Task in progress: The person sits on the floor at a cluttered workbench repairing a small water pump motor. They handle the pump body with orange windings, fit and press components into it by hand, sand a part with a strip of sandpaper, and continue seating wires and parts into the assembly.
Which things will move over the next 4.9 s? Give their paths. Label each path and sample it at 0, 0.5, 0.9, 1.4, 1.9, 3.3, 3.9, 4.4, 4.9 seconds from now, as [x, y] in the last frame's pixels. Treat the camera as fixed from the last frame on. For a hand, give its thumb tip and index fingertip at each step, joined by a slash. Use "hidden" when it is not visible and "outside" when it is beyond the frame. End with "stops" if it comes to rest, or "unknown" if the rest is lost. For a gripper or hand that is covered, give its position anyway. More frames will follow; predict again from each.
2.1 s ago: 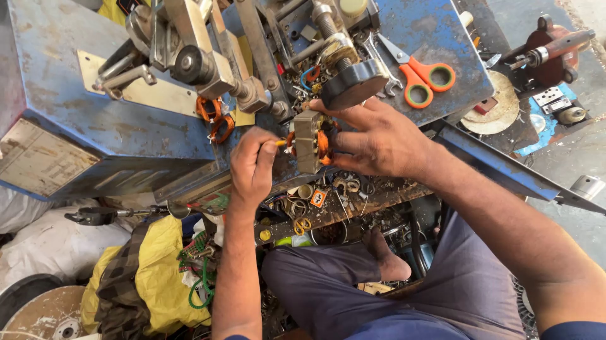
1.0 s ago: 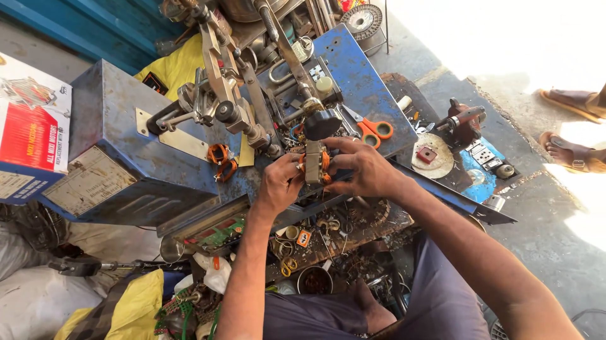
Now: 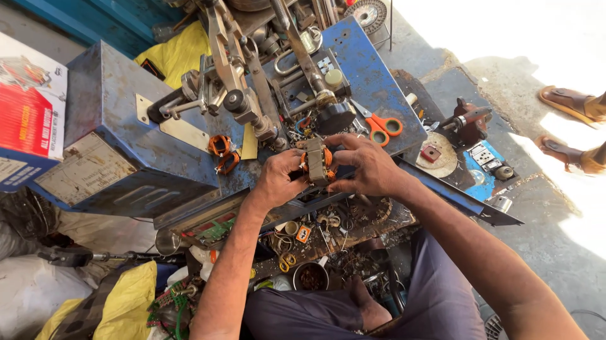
motor stator with orange windings: [316, 161] [318, 159] [313, 151] [318, 154] [322, 153] [319, 158] [310, 161] [325, 236] [321, 163]
left hand: [317, 179]/[320, 162] [311, 187]/[315, 165] [309, 171]/[296, 146] [302, 171]/[293, 135] [318, 174]/[305, 132] [320, 183]/[316, 157] [289, 173]/[300, 159] [306, 242]/[314, 221] [316, 181]/[310, 157]
right hand: [331, 193]/[332, 170] [334, 190]/[338, 172] [320, 183]/[328, 166] [358, 182]/[361, 171] [331, 189]/[330, 169] [356, 179]/[359, 167] [354, 183]/[353, 182] [320, 151]/[319, 146] [333, 198]/[332, 185]

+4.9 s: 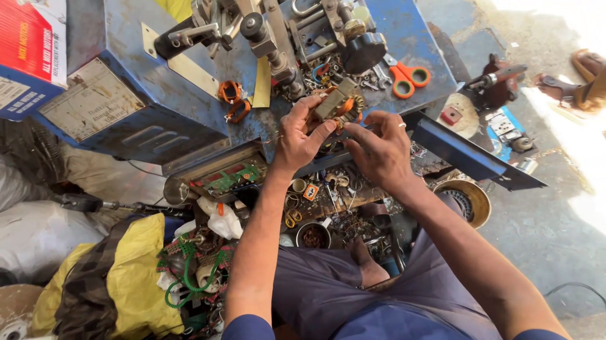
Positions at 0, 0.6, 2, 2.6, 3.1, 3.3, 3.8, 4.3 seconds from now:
motor stator with orange windings: [339, 104] [344, 98] [341, 96] [340, 97] [340, 99] [341, 99] [354, 99] [354, 99]
long yellowish paper strip: [262, 82] [262, 82] [262, 82] [262, 82] [262, 82] [262, 82] [262, 82] [266, 63]
left hand: [332, 124]/[326, 97] [341, 119]/[331, 89] [342, 123]/[338, 82] [344, 124]/[337, 95] [342, 128]/[330, 92] [341, 127]/[330, 93] [298, 110]/[292, 90] [272, 96]/[268, 87]
right hand: [349, 144]/[349, 128] [366, 122]/[357, 111] [358, 117]/[356, 108] [356, 122]/[357, 115] [352, 131]/[352, 114] [353, 128]/[357, 117] [371, 130]/[373, 107] [428, 63]/[426, 57]

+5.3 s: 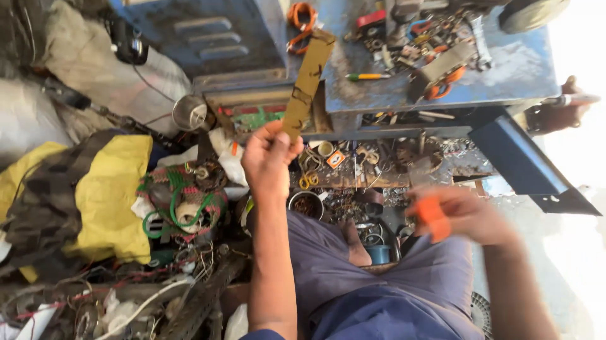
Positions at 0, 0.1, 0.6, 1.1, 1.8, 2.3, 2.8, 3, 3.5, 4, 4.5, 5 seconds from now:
orange-handled scissors: [428, 206] [373, 216] [309, 197] [313, 195] [310, 198] [543, 71] [517, 51] stops
long yellowish paper strip: [307, 85] [318, 108] [327, 138] [332, 147] [343, 143] [343, 9] [350, 24] stops
small yellowish paper piece: hidden hidden hidden hidden hidden hidden hidden hidden [430, 158] [439, 161] [430, 165] [476, 118]
left hand: [283, 134]/[279, 125] [286, 154]/[282, 142] [286, 162]/[283, 153] [294, 168]/[291, 158] [295, 157]/[308, 151] [341, 57]/[344, 28] [425, 146]/[441, 140] [447, 190]/[467, 177] [428, 164]/[433, 147] [427, 166]/[429, 151] [419, 165]/[421, 155] [418, 112]/[417, 100]
right hand: [434, 228]/[414, 195] [382, 239]/[361, 206] [314, 220]/[294, 184] [316, 213]/[299, 184] [316, 215]/[299, 190] [528, 79]/[552, 71] [488, 98]/[475, 98] [439, 167]/[419, 167] [432, 166]/[433, 154] [432, 172]/[428, 150] [427, 176]/[434, 156] [490, 123]/[493, 118]

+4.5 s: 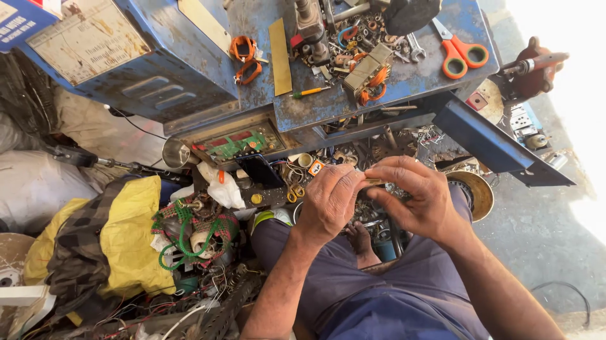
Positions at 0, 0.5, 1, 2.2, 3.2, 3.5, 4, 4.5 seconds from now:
motor stator with orange windings: [368, 75] [368, 75] [363, 80] [363, 87] [366, 87] stops
small yellowish paper piece: [371, 181] [407, 130] [373, 98] hidden hidden [383, 108] [381, 119] [381, 112]
left hand: [365, 182]/[361, 173] [346, 135]/[342, 126] [368, 74]/[362, 57] [369, 77]/[365, 59] stops
right hand: [370, 192]/[371, 174] [421, 133]/[423, 127] [383, 104]/[386, 97] [373, 108]/[373, 99] [375, 108]/[375, 100] [388, 115]/[385, 86] [383, 126]/[375, 98] [385, 118]/[376, 97]

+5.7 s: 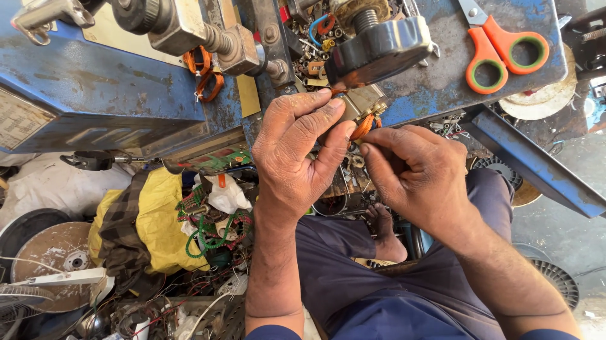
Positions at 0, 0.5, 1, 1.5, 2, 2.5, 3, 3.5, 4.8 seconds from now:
left hand: [350, 125]/[337, 102] [353, 127]/[342, 105] [351, 127]/[340, 105] [350, 127]/[341, 105] [351, 125]/[340, 105] [352, 125]/[340, 105] [349, 126]/[339, 106] [347, 131]/[339, 111] [343, 135]/[337, 121]
right hand: [368, 148]/[370, 138] [370, 147]/[371, 137] [369, 148]/[373, 135] [367, 145]/[367, 132] [364, 143]/[365, 131] [363, 141]/[370, 141] [365, 164]/[361, 140] [378, 155]/[359, 144] [369, 124]/[369, 117]

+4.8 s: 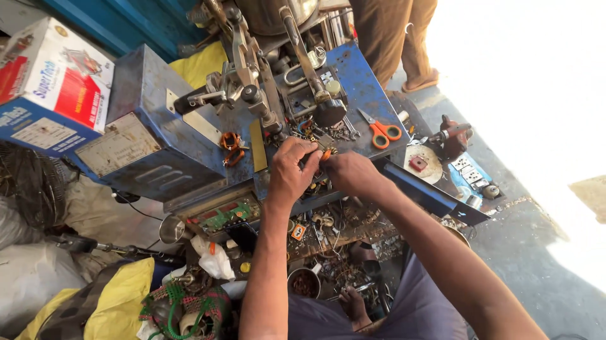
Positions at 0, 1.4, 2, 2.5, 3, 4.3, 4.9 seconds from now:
motor stator with orange windings: [323, 148] [331, 143] [332, 146] [351, 166] [354, 198] [357, 227] [341, 233]
left hand: [319, 152]/[315, 144] [325, 148]/[321, 140] [326, 153]/[321, 143] [329, 172]/[310, 151] [349, 228]/[349, 208] [357, 276]/[341, 251] [305, 254]/[290, 232]
right hand: [329, 170]/[328, 169] [342, 166]/[332, 159] [344, 171]/[339, 162] [342, 170]/[345, 136] [387, 180]/[340, 172] [409, 217]/[330, 195] [385, 243]/[326, 196]

